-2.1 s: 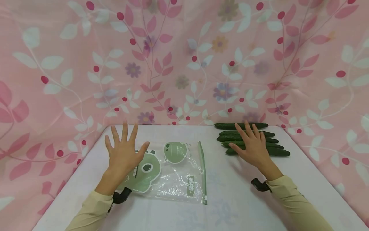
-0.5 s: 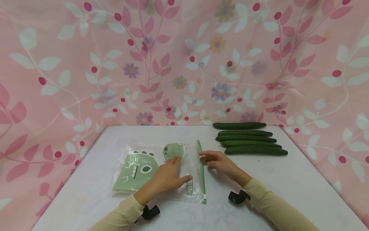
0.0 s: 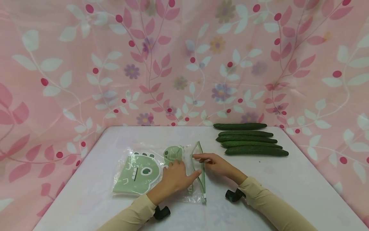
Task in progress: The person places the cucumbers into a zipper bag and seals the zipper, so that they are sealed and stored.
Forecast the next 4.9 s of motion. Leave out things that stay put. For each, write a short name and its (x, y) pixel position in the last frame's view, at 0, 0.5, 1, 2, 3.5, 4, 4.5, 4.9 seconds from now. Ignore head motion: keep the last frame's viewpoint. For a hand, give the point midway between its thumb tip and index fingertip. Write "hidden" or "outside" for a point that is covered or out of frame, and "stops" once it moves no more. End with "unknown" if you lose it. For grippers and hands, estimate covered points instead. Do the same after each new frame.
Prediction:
clear zipper bag with green cartoon print: (160, 172) (157, 172) (157, 171) (158, 172) (154, 169) (151, 169) stops
left hand: (190, 170) (180, 171) (177, 164) (178, 162) (176, 156) (172, 155) stops
right hand: (199, 161) (195, 163) (198, 163) (198, 163) (231, 135) (256, 137) (268, 143) (274, 149)

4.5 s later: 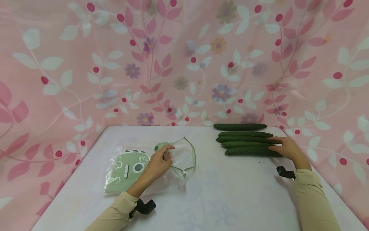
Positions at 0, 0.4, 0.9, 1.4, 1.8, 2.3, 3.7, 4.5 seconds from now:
clear zipper bag with green cartoon print: (150, 168) (149, 169) (150, 168) (149, 169) (146, 171) (143, 171) (145, 171) (147, 173)
dark green cucumber: (256, 151) (256, 151) (256, 151) (256, 152) (255, 149) (243, 141) (201, 150) (195, 156)
left hand: (172, 155) (172, 156) (172, 156) (172, 158) (169, 160) (167, 161) (168, 160) (168, 158)
right hand: (268, 144) (274, 149) (273, 153) (273, 154) (273, 150) (262, 142) (218, 151) (207, 158)

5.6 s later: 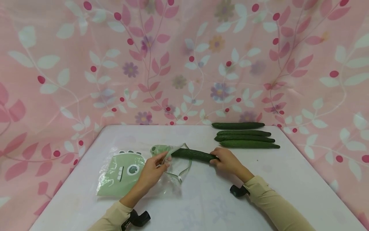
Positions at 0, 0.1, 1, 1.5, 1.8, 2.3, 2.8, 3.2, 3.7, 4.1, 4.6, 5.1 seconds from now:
dark green cucumber: (195, 155) (194, 154) (178, 151) (173, 152) (169, 151) (168, 152) (168, 152) (166, 152) (163, 151) stops
right hand: (209, 160) (207, 159) (194, 158) (190, 158) (188, 160) (187, 162) (195, 165) (195, 167) (193, 166) (193, 164) (227, 144) (255, 139)

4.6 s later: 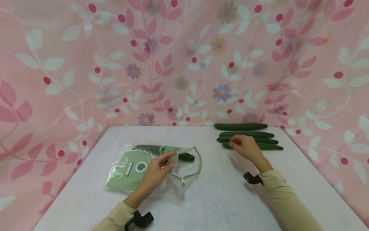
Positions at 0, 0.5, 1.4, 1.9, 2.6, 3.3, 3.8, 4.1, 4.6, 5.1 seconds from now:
green cucumber: (254, 146) (254, 146) (251, 146) (252, 149) (245, 148) (236, 146) (228, 153) (219, 157) (208, 159) (197, 162)
right hand: (229, 144) (257, 140) (268, 147) (270, 152) (263, 150) (256, 150) (247, 157) (241, 161) (226, 163) (215, 166)

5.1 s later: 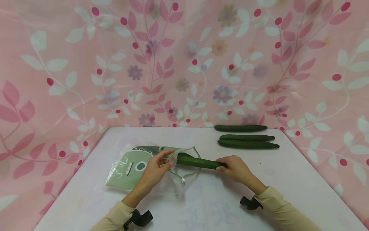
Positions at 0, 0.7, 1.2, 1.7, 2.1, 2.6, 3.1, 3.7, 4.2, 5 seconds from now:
green cucumber: (197, 162) (187, 161) (185, 163) (188, 165) (185, 162) (177, 162) (175, 161) (177, 161) (177, 161) (180, 165)
right hand: (214, 167) (206, 167) (204, 170) (211, 172) (208, 169) (199, 167) (192, 165) (186, 163) (182, 164) (192, 171)

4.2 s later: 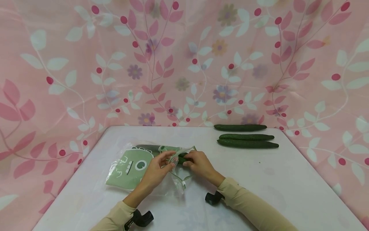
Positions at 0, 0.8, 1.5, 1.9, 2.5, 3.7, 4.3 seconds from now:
right hand: (181, 163) (191, 170) (188, 167) (189, 167) (190, 168) (221, 145) (257, 133)

